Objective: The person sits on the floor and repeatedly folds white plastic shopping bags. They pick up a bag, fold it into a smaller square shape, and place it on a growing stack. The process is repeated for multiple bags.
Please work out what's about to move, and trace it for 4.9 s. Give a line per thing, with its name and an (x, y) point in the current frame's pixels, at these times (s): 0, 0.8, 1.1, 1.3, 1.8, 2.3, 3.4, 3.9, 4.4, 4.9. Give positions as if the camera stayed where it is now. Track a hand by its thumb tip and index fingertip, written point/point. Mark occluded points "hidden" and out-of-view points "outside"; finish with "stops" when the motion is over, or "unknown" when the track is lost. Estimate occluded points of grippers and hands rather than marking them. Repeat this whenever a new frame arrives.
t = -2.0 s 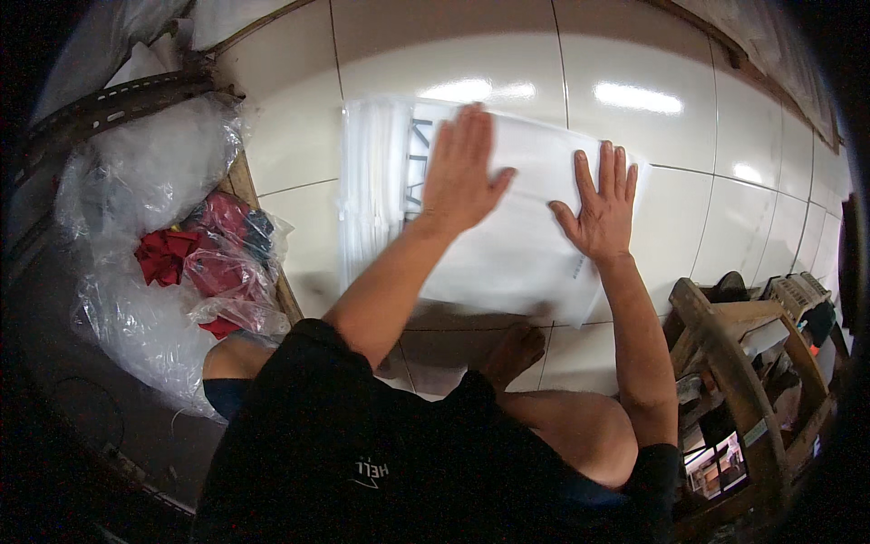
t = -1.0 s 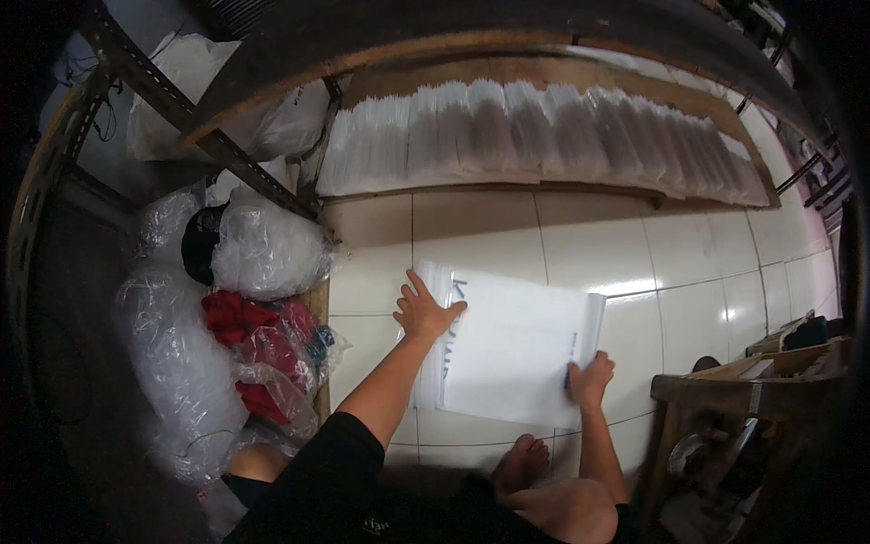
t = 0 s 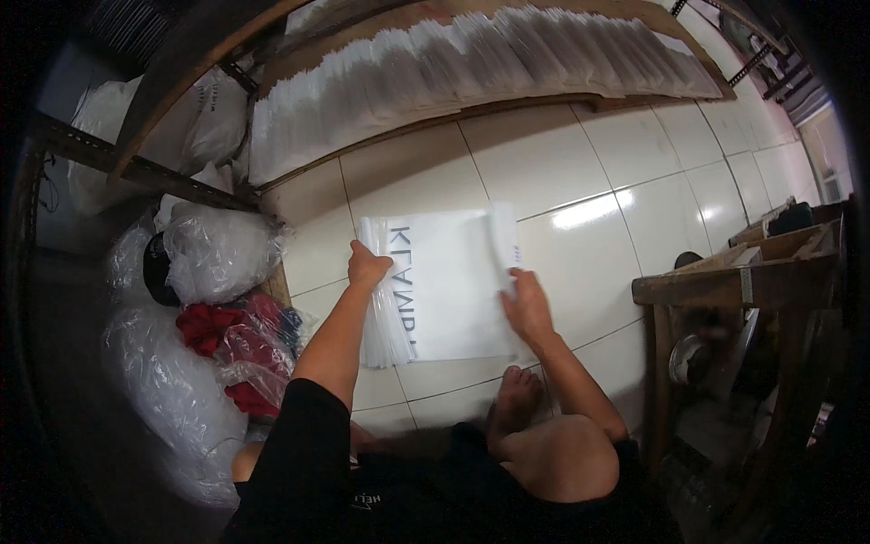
stack of white printed plastic bags: (446, 286) (422, 293) (429, 296) (426, 296) (402, 307) (416, 310) (421, 288) (485, 257) (424, 279) (405, 302)
left hand: (388, 264)/(359, 247) (392, 277)/(384, 264) (403, 273)/(386, 266) (403, 272)/(380, 264) (391, 263)/(383, 262) (421, 282)/(366, 252) (435, 313)/(347, 282) (443, 310)/(395, 268) (439, 309)/(366, 274) (451, 305)/(373, 268)
right hand: (507, 294)/(515, 270) (439, 325)/(445, 292) (467, 296)/(481, 258) (468, 294)/(475, 253) (413, 296)/(421, 258) (429, 284)/(451, 256) (449, 322)/(455, 210) (315, 343)/(308, 234) (342, 284)/(330, 168) (341, 286)/(349, 195)

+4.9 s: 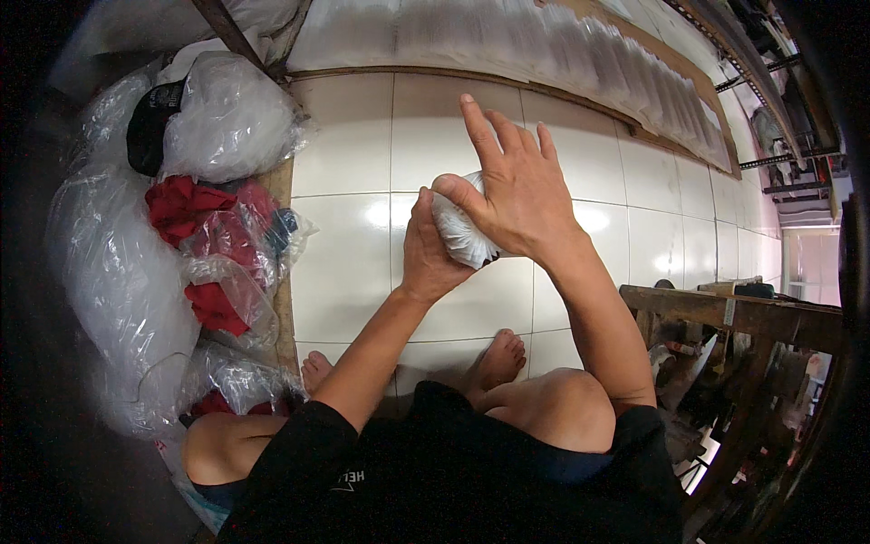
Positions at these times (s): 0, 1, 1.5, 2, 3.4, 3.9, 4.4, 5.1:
stack of white printed plastic bags: (469, 228) (474, 222) (478, 220) (491, 216) (461, 242) (462, 243) (483, 248) (480, 248)
left hand: (487, 250)/(429, 187) (466, 246)/(423, 189) (460, 249)/(434, 202) (463, 239)/(443, 203) (411, 207)/(401, 210) (406, 207)/(394, 207) (408, 205)/(400, 209) (400, 205)/(387, 206)
right hand: (434, 187)/(472, 101) (447, 165)/(504, 59) (442, 165)/(495, 52) (518, 181)/(560, 105) (516, 248)/(530, 239) (496, 269)/(493, 261) (578, 252)/(589, 249) (563, 254)/(582, 249)

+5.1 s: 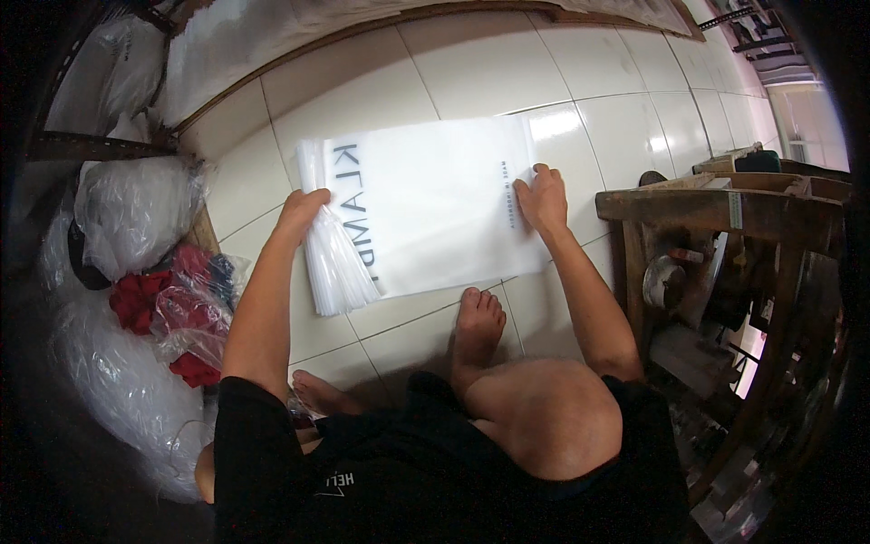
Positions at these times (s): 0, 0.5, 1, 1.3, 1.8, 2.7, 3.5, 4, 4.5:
stack of white printed plastic bags: (421, 208) (420, 210) (418, 209) (421, 207) (422, 209) (418, 207) (417, 138) (407, 135) (380, 237)
left hand: (324, 198)/(319, 202) (326, 198)/(320, 200) (325, 196)/(318, 204) (338, 192)/(313, 199) (345, 191)/(299, 192) (336, 195)/(305, 195) (316, 184)/(286, 174) (305, 189)/(283, 176) (302, 282)/(299, 273)
right hand: (518, 183)/(539, 169) (515, 184)/(527, 183) (511, 185)/(520, 184) (516, 183)/(528, 182) (514, 183)/(536, 180) (501, 182)/(504, 183) (537, 190)/(537, 186) (536, 172)/(543, 162) (433, 159)/(446, 152)

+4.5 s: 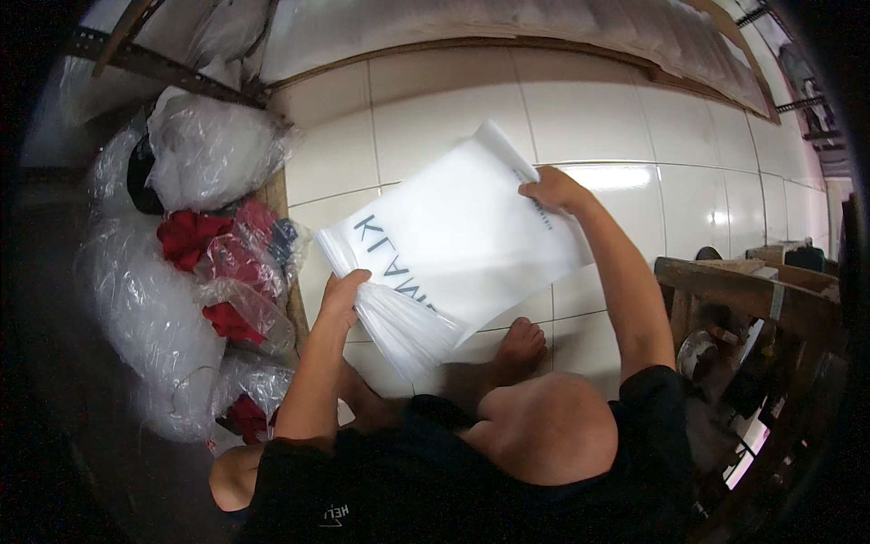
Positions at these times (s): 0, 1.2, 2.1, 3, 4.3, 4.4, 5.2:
stack of white printed plastic bags: (455, 248) (441, 255) (441, 164) (433, 151) hidden hidden hidden
left hand: (366, 269)/(363, 260) (357, 281)/(352, 274) (368, 213)/(343, 202) (344, 186)/(329, 178) unknown
right hand: (524, 188)/(535, 184) (508, 207)/(517, 206) (545, 221)/(554, 207) (564, 191)/(568, 179) unknown

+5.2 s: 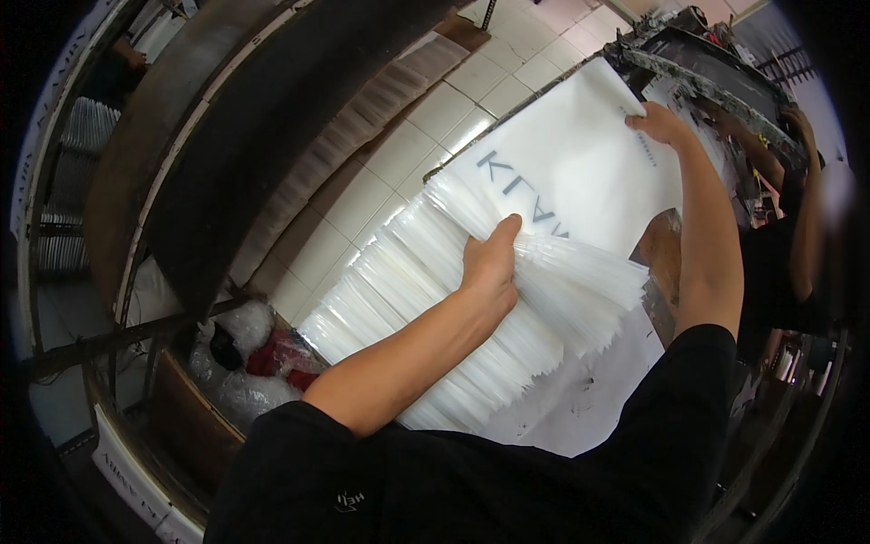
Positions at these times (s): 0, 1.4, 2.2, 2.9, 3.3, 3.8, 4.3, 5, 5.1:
stack of white printed plastic bags: (557, 197) (555, 207) (569, 190) (576, 172) (578, 164) (508, 330) stops
left hand: (518, 216)/(514, 221) (503, 206)/(475, 206) (524, 195)/(517, 183) (510, 177)/(519, 134) (523, 173)/(525, 136) (77, 173)/(82, 152) (28, 272)/(27, 261) unknown
right hand: (628, 122)/(635, 119) (569, 222)/(563, 179) (576, 231)/(575, 185) (611, 240)/(622, 243) (613, 237)/(624, 240) (368, 24)/outside unknown

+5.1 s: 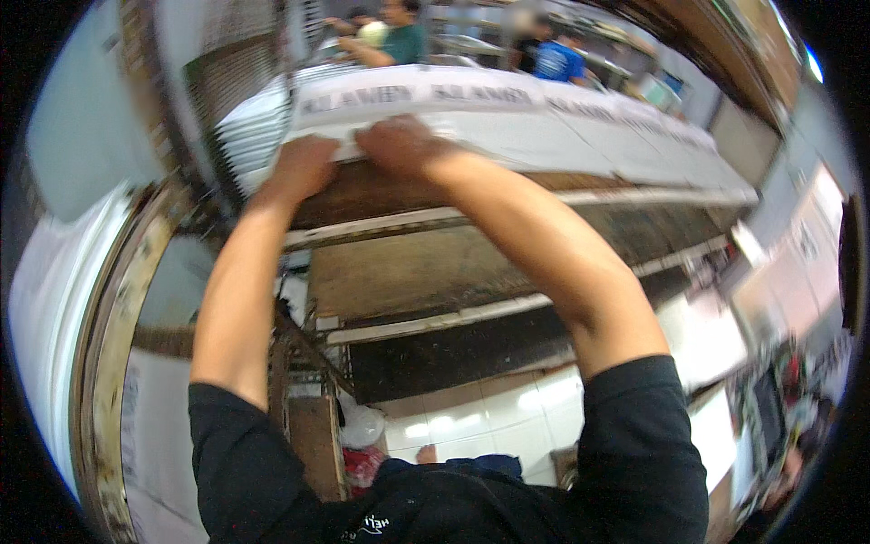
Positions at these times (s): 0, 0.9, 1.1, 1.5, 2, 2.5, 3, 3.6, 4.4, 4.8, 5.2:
stack of white printed plastic bags: (351, 120) (529, 323) (514, 424) outside outside outside outside (477, 537) (481, 502) (484, 504) (472, 509)
left hand: (325, 166)/(330, 151) (415, 454)/(378, 416) (422, 477)/(443, 450) unknown
right hand: (372, 149)/(368, 144) (811, 348)/(792, 303) (663, 532)/(651, 509) outside outside unknown

